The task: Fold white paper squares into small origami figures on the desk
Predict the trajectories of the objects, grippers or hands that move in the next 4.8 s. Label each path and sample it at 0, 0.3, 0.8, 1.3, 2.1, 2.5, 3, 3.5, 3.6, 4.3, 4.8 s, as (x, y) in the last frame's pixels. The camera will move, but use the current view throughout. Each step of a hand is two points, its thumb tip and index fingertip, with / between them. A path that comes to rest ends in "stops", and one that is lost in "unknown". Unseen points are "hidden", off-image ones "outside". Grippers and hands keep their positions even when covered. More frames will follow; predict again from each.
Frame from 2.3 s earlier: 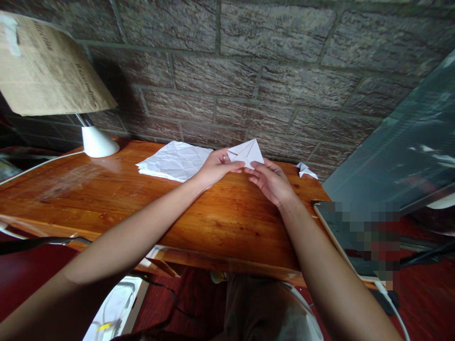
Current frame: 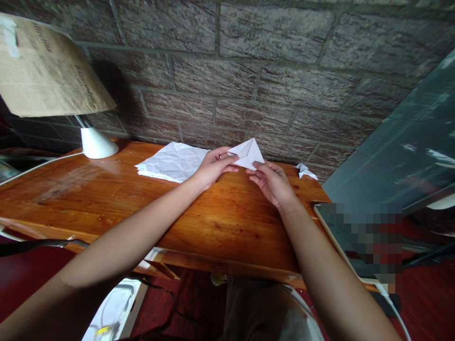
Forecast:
partly folded white paper triangle: (248, 153) (248, 154) (248, 153) (252, 167) (247, 153) stops
left hand: (242, 158)/(239, 153) (242, 159)/(239, 153) (246, 160)/(240, 156) (244, 167)/(243, 170) (243, 155)/(237, 154) (241, 156)/(237, 152) (237, 158)/(236, 153) (240, 156)/(227, 153) (241, 157)/(231, 157) (242, 165)/(238, 160) (244, 164)/(239, 159)
right hand: (250, 162)/(252, 161) (251, 163)/(252, 162) (251, 162)/(255, 158) (265, 150)/(252, 157) (254, 158)/(254, 168) (251, 161)/(253, 169) (250, 161)/(249, 168) (244, 165)/(244, 169) (244, 166)/(244, 167) (240, 170)/(241, 170) (244, 164)/(242, 168)

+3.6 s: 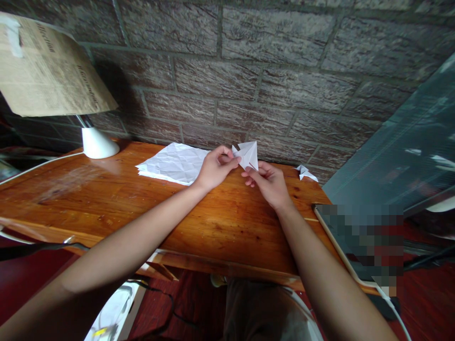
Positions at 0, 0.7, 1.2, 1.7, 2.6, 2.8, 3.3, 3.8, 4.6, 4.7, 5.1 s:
right hand: (245, 167)/(245, 169) (241, 171)/(242, 172) (245, 166)/(243, 170) (245, 166)/(243, 171) (242, 171)/(243, 173) (242, 172)/(243, 173) (243, 171)/(243, 173) (243, 168)/(242, 173) (245, 166)/(247, 168) (246, 166)/(251, 166) (256, 162)/(262, 162)

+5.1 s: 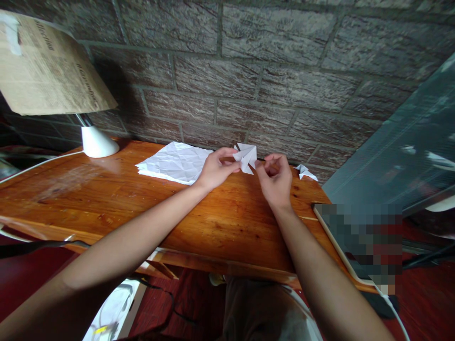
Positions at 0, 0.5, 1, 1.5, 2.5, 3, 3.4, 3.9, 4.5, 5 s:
left hand: (245, 163)/(238, 154) (242, 163)/(236, 153) (247, 163)/(238, 157) (247, 159)/(241, 160) (243, 152)/(238, 156) (244, 153)/(240, 158) (246, 155)/(241, 160) (244, 155)/(236, 154) (247, 160)/(240, 159) (247, 163)/(242, 156)
right hand: (256, 161)/(261, 161) (247, 165)/(246, 164) (246, 166)/(246, 168) (247, 163)/(248, 165) (245, 166)/(245, 163) (248, 165)/(247, 164) (249, 164)/(248, 163) (253, 158)/(262, 152) (249, 163)/(252, 163) (252, 160)/(254, 164)

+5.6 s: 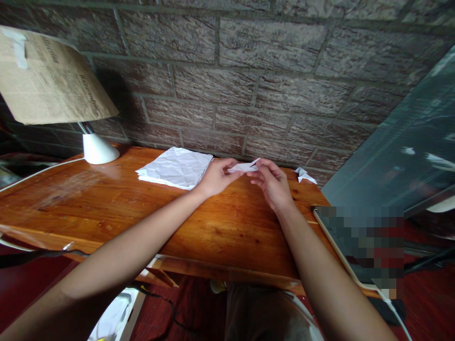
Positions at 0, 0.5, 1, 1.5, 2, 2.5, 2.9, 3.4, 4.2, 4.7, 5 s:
partly folded white paper triangle: (245, 167) (240, 166) (238, 165) (233, 165) (240, 164) (246, 156) (243, 157) (241, 158) (245, 159) stops
left hand: (245, 173)/(245, 169) (235, 162)/(240, 164) (245, 162)/(240, 157) (241, 159)/(236, 159) (240, 153)/(240, 152) (244, 163)/(237, 152) (242, 159)/(234, 152) (240, 157)/(233, 154) (240, 155)/(235, 149) (244, 168)/(241, 161) (241, 172)/(240, 161)
right hand: (255, 162)/(255, 161) (248, 170)/(249, 163) (243, 176)/(244, 165) (242, 177)/(239, 168) (249, 165)/(248, 166) (252, 165)/(250, 167) (247, 169)/(247, 166) (244, 170)/(242, 165) (240, 176)/(244, 173) stops

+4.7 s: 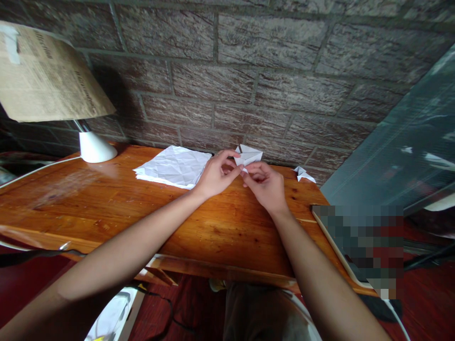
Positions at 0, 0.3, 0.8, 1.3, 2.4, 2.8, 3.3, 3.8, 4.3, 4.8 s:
partly folded white paper triangle: (248, 157) (247, 157) (246, 158) (246, 159) (246, 163) (243, 157) (241, 163) (241, 165) (244, 158) (244, 158)
left hand: (243, 167)/(240, 159) (240, 171)/(239, 160) (240, 169)/(239, 159) (238, 175)/(241, 162) (239, 170)/(238, 160) (241, 167)/(233, 149) (240, 168)/(236, 151) (239, 166)/(237, 159) (242, 170)/(237, 157) (241, 170)/(237, 155)
right hand: (241, 172)/(245, 171) (241, 173)/(245, 171) (241, 171)/(245, 165) (242, 174)/(243, 164) (241, 173)/(241, 177) (243, 171)/(247, 168) (246, 167)/(244, 162) (245, 167)/(242, 161) (247, 164)/(247, 162) (245, 169)/(246, 165)

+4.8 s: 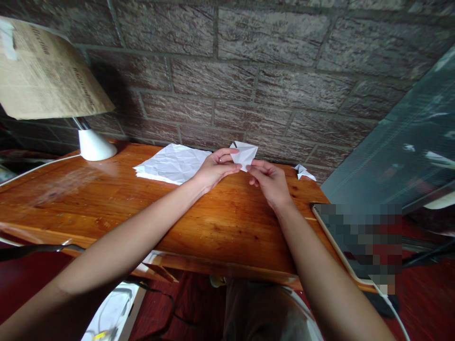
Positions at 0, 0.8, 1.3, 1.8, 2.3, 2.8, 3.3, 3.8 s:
left hand: (241, 168)/(237, 153) (240, 164)/(235, 151) (242, 164)/(236, 153) (242, 157)/(234, 156) (243, 164)/(229, 158) (244, 163)/(232, 148) (245, 160)/(241, 163) (243, 158)/(242, 163)

